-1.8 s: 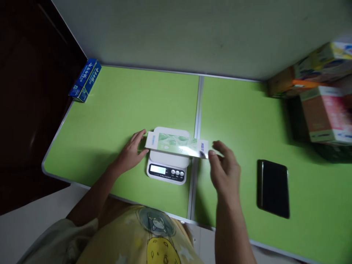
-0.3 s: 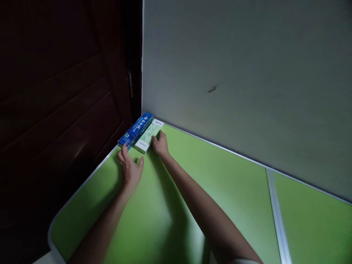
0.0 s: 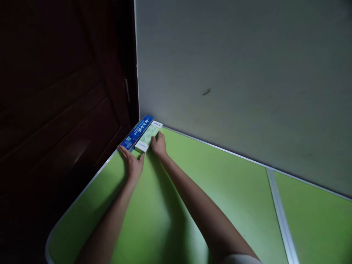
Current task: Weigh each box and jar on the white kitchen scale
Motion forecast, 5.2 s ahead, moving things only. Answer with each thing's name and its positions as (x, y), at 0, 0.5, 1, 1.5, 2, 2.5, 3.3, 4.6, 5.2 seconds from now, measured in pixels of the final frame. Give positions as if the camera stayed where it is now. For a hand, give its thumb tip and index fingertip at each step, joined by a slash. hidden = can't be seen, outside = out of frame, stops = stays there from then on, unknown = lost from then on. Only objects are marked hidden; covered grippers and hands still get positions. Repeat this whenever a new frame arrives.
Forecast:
pink and white toothpaste box: outside outside outside outside outside hidden outside outside (166, 144)
left hand: (143, 153)/(119, 144) (145, 151)/(122, 146) (146, 155)/(122, 148) outside unknown

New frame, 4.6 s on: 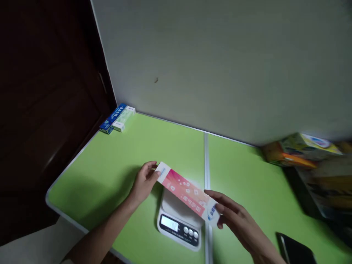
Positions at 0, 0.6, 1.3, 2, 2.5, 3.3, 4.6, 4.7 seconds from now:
pink and white toothpaste box: (188, 193) (134, 121) (123, 112) (127, 111) stops
silver and black toothpaste box: (301, 192) (301, 192) (301, 192) (301, 192) (301, 192) (321, 188) (188, 198) (188, 198)
left hand: (161, 169)/(157, 162) (128, 136)/(129, 127) (118, 128)/(119, 120) (126, 136)/(127, 127) (226, 212)/(240, 207) (318, 215)/(334, 210) (150, 193)/(156, 170) (149, 192)/(156, 171)
right hand: (210, 199)/(201, 191) (135, 130)/(138, 126) (120, 121)/(126, 118) (128, 130)/(126, 134) (242, 219)/(227, 211) (336, 212)/(330, 208) (234, 223)/(237, 225) (234, 223)/(237, 226)

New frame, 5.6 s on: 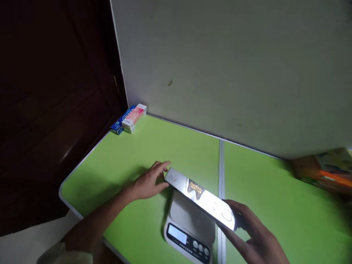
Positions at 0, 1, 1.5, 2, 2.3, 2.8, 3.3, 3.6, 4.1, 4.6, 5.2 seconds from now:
silver and black toothpaste box: (199, 197) (132, 107) (134, 108) (135, 107) (134, 108) stops
yellow soap box: (335, 160) (335, 160) (335, 160) (335, 160) (335, 160) (335, 160) (335, 160) (335, 160) (335, 160) outside (193, 203)
left hand: (166, 185)/(170, 166) (128, 108)/(131, 104) (130, 108)/(132, 107) unknown
right hand: (218, 219)/(219, 203) (125, 112)/(133, 111) (125, 111)/(132, 113) (128, 112)/(133, 113) (135, 113)/(141, 111) (133, 113)/(137, 111) (161, 167)/(154, 165) outside/(285, 252) outside outside (208, 253)/(223, 221)

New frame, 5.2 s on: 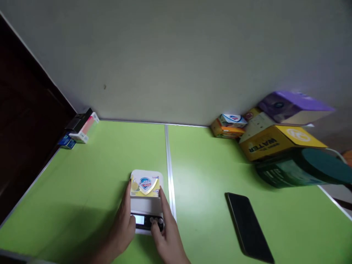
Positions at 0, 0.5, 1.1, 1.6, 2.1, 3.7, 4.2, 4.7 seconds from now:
yellow soap box: (145, 186) (145, 187) (145, 187) (144, 185) (110, 132) (104, 123) stops
white and blue soap box: (233, 120) (233, 120) (233, 120) (233, 120) (233, 120) (233, 120) (235, 117) (220, 134)
left hand: (132, 216)/(131, 182) (117, 204)/(114, 175) (114, 195)/(120, 169) (136, 193)/(145, 174) (103, 153)/(101, 138) (222, 145)/(222, 135) (236, 128)/(229, 115) (208, 154)/(201, 131)
right hand: (156, 221)/(162, 190) (171, 211)/(180, 189) (166, 201)/(169, 180) (151, 191)/(145, 173) (113, 138)/(111, 130) (235, 143)/(233, 134) (244, 126)/(248, 117) (234, 148)/(233, 137)

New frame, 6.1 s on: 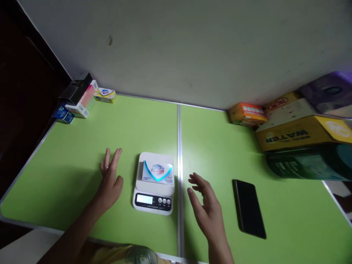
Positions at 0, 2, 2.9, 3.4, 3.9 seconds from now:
white and blue soap box: (157, 172) (106, 91) stops
orange soap pack: (247, 114) (247, 114) (247, 114) (243, 108) (242, 118)
left hand: (117, 175)/(121, 150) (114, 107)/(102, 95) (251, 136)/(242, 126) (247, 107)/(238, 103) (245, 108)/(250, 113)
right hand: (190, 188)/(191, 174) (107, 93)/(108, 85) (266, 127)/(272, 114) (260, 119)/(272, 111) (269, 129)/(261, 116)

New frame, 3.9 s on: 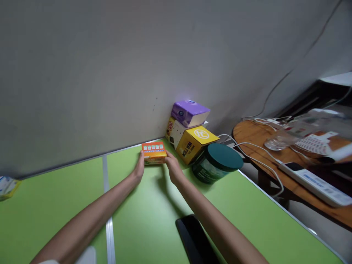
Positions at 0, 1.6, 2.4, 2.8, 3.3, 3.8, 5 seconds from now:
orange soap pack: (154, 152) outside outside outside outside outside hidden
right hand: (163, 160)/(157, 149) outside/(124, 263) outside/(44, 262) outside/(4, 214) outside/(7, 194) outside/(7, 190) (230, 192)/(230, 177)

